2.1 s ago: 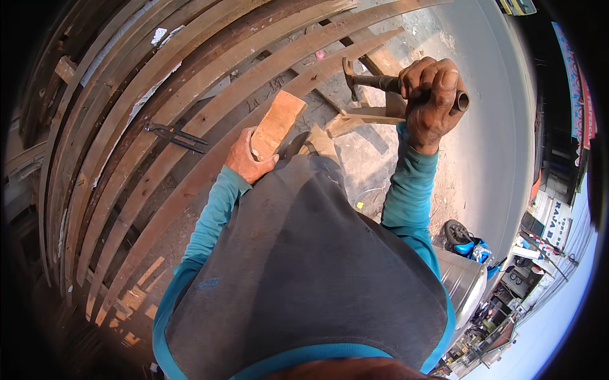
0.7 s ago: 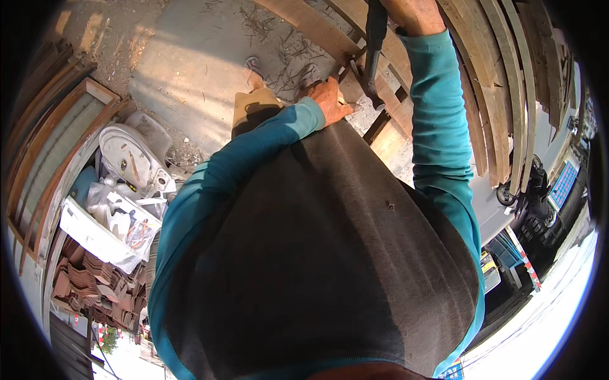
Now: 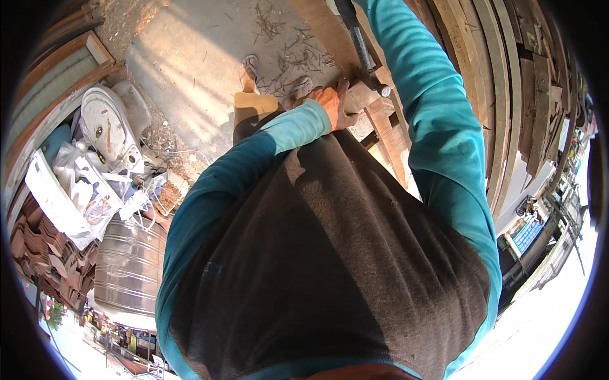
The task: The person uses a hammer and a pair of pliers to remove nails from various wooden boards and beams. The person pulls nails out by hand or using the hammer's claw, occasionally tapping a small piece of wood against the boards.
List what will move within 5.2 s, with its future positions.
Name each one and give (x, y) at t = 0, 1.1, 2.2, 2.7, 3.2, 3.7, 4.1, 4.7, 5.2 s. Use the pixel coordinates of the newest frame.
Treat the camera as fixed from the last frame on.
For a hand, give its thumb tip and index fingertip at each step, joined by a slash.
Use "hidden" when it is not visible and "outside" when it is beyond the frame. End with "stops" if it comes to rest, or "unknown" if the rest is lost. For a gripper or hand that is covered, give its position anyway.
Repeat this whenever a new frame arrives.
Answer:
claw hammer with metal pipe handle: (350, 24) (400, 70) (454, 127) (445, 154) (443, 164) (382, 106) (219, 21) outside hidden
small wooden block: (357, 97) (392, 114) (389, 109) (404, 116) (401, 109) (307, 48) (188, 33) outside outside
left hand: (353, 119)/(340, 85) outside (345, 118)/(330, 99) (349, 104)/(331, 89) (355, 75)/(339, 70) (293, 65)/(275, 65) (225, 43)/(227, 55) (206, 11)/(206, 22) (219, 21)/(196, 18)
right hand: outside outside (454, 104)/(458, 115) (464, 198)/(464, 189) (486, 222)/(477, 206) (442, 123)/(433, 125) outside/(296, 14) outside unknown

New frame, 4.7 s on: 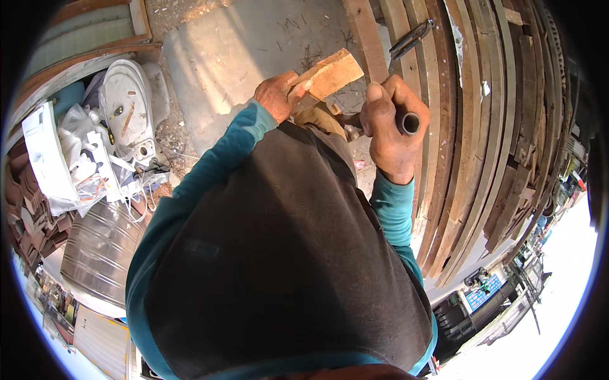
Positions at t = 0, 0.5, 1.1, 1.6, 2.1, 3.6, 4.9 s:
claw hammer with metal pipe handle: (366, 122) (438, 74) (341, 22) (358, 4) (352, 38) outside outside
small wooden block: (325, 78) (324, 71) outside outside hidden outside outside
left hand: (306, 82)/(294, 83) (303, 85)/(277, 64) outside outside outside outside (358, 55)/(337, 39)
right hand: (368, 91)/(381, 119) (430, 45)/(437, 75) (277, 48)/(277, 40) (292, 27)/(326, 29) (301, 84)/(288, 72) outside unknown

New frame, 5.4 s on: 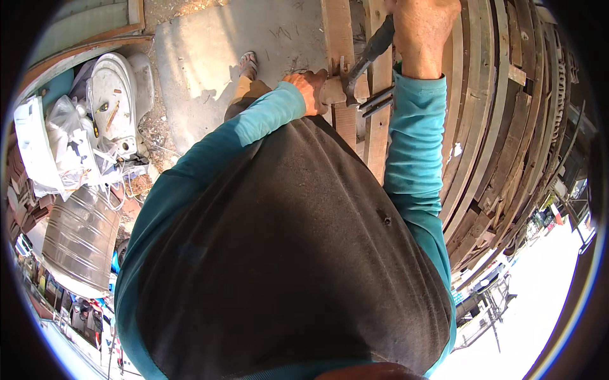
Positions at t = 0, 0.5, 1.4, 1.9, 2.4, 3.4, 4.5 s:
claw hammer with metal pipe handle: (378, 46) (389, 66) (404, 154) (417, 163) (400, 190) (321, 164) (375, 30)
small wooden block: (340, 90) (338, 91) (344, 95) (341, 92) (342, 92) (279, 78) (191, 44)
left hand: (321, 105)/(315, 79) (320, 127)/(313, 98) (327, 113)/(321, 86) (326, 111)/(319, 83) (321, 120)/(314, 84) (278, 78)/(271, 68) (189, 53)/(189, 51)
right hand: outside outside/(407, 4) (438, 128)/(428, 137) (453, 168)/(440, 173) (413, 236)/(405, 229) (337, 183)/(343, 186) outside/(412, 14)

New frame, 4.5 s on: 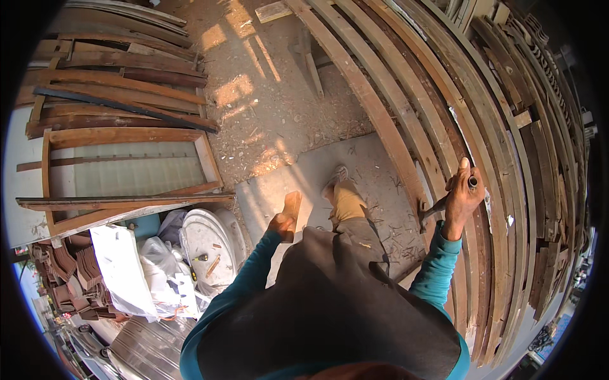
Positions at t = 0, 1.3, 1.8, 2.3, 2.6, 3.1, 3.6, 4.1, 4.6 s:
claw hammer with metal pipe handle: (442, 203) outside outside outside outside outside outside (331, 5) (357, 27)
small wooden block: (290, 213) (309, 28) (312, 31) (309, 27) (314, 30) (317, 35) (315, 36) (307, 41) (307, 49)
left hand: (292, 221)/(289, 218) (303, 39)/(296, 33) (302, 42)/(299, 35) (304, 39)/(297, 34) (305, 41)/(299, 35) (310, 42)/(305, 39) (308, 40)/(301, 36) (308, 53)/(304, 46) (305, 58)/(304, 54)
right hand: (463, 158)/(457, 179) outside outside outside outside outside outside outside/(357, 8) (373, 13)/(372, 27)

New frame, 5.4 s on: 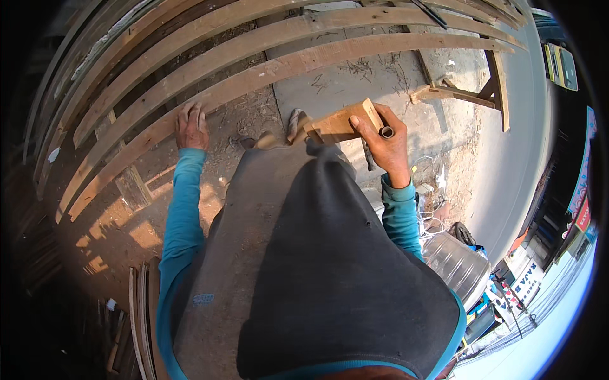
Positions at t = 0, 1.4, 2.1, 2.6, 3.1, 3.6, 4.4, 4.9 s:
claw hammer with metal pipe handle: (375, 144) (163, 178) (111, 182) (106, 205) (118, 180) (119, 173) (129, 163) (120, 165)
small wooden block: (343, 123) (199, 142) (190, 124) (177, 121) (194, 118) (185, 116) (191, 114) (199, 103)
left hand: (204, 115)/(201, 103) (218, 156)/(199, 153) (208, 143)/(195, 136) (198, 131)/(185, 134) (205, 123)/(190, 129) (204, 128)/(188, 134) (203, 118)/(184, 127) (214, 117)/(196, 124)
right hand: (355, 120)/(364, 110) (125, 159)/(162, 142) (93, 207)/(99, 195) (83, 224)/(87, 213) (87, 221)/(90, 208) (81, 205)/(83, 192) (85, 173)/(95, 159) (86, 171)/(94, 160)

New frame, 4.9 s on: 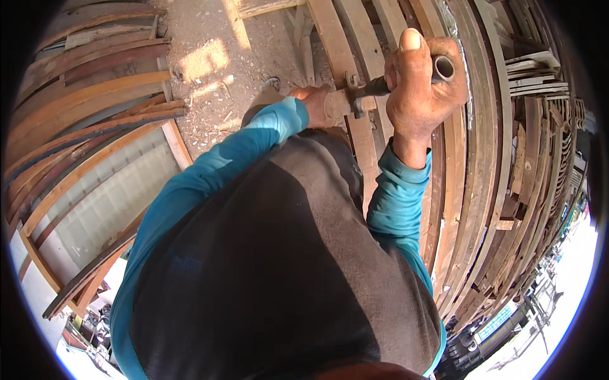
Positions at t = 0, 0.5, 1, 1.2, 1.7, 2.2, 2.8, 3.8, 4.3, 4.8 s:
claw hammer with metal pipe handle: (379, 86) (369, 88) (425, 185) (419, 220) (320, 228) (309, 259) (388, 232) hidden hidden (397, 10)
small wooden block: (346, 102) (329, 103) (335, 95) (325, 101) (344, 133) (362, 243) (300, 93) (205, 142) (197, 86) outside
left hand: (329, 118)/(321, 91) (325, 140)/(320, 110) (318, 107)/(307, 84) (328, 86)/(324, 102) (326, 145)/(339, 118) (344, 238)/(370, 225) (281, 118)/(286, 89) (217, 139)/(201, 137) (214, 93)/(196, 98) (265, 8)/outside
right hand: (399, 28)/(400, 46) (413, 75)/(417, 86) (458, 228)/(444, 220) (429, 258)/(417, 257) (314, 222)/(308, 227) (312, 260)/(307, 260) (431, 299)/(416, 273) outside outside outside

